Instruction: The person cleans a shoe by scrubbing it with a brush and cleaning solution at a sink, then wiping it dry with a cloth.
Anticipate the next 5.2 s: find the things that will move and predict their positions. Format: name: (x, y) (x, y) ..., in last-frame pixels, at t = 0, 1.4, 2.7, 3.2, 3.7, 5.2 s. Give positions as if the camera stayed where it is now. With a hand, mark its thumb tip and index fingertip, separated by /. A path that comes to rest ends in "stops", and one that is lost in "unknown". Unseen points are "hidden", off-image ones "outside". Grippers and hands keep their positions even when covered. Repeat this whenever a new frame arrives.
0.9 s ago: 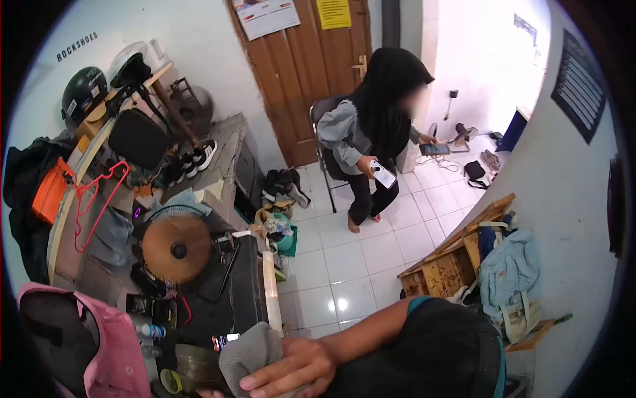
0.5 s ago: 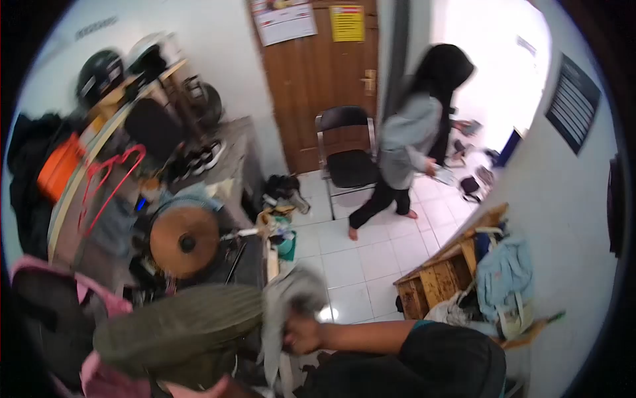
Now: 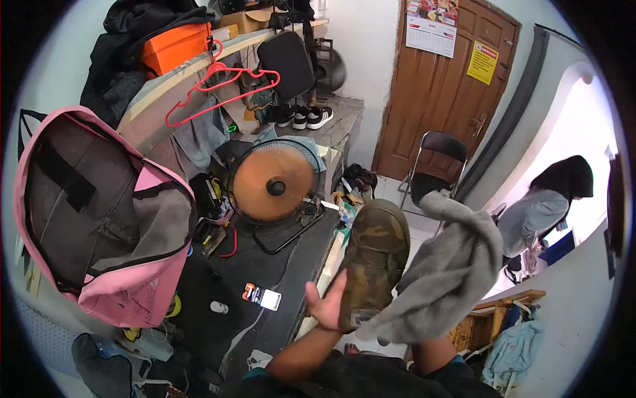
camouflage sneaker: (374, 264) (371, 297) (446, 208) (450, 145) (418, 141) (435, 126)
gray cloth: (447, 269) (454, 255) (476, 212) (464, 166) (439, 170) (454, 149)
left hand: (298, 282)/(364, 251) (355, 278)/(372, 283) (439, 188)/(445, 203) (448, 145)/(440, 137) (418, 135)/(408, 130) (437, 125)/(423, 121)
right hand: (381, 305)/(378, 264) (432, 300)/(428, 266) (472, 206)/(470, 199) (451, 170)/(448, 160) (444, 161)/(425, 164) (446, 146)/(434, 147)

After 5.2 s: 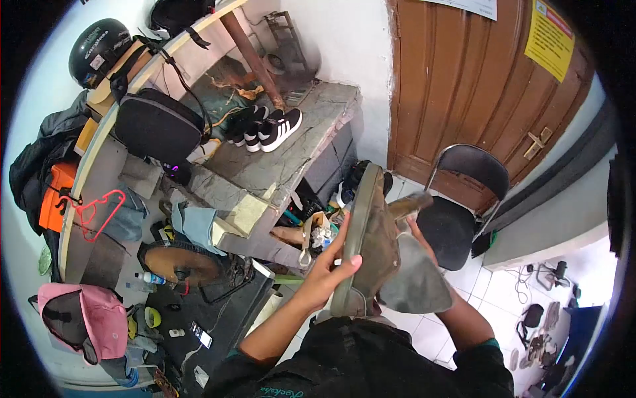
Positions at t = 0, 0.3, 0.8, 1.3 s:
camouflage sneaker: (368, 244) (368, 234) (239, 174) hidden
gray cloth: (415, 281) (391, 306) (399, 237) (324, 183)
left hand: (359, 257)/(349, 220) (358, 241)/(352, 214) (220, 177)/(238, 169) (184, 164)/(192, 161)
right hand: (391, 278)/(379, 260) (365, 304)/(355, 280) (406, 240)/(406, 235) (310, 191)/(324, 178)

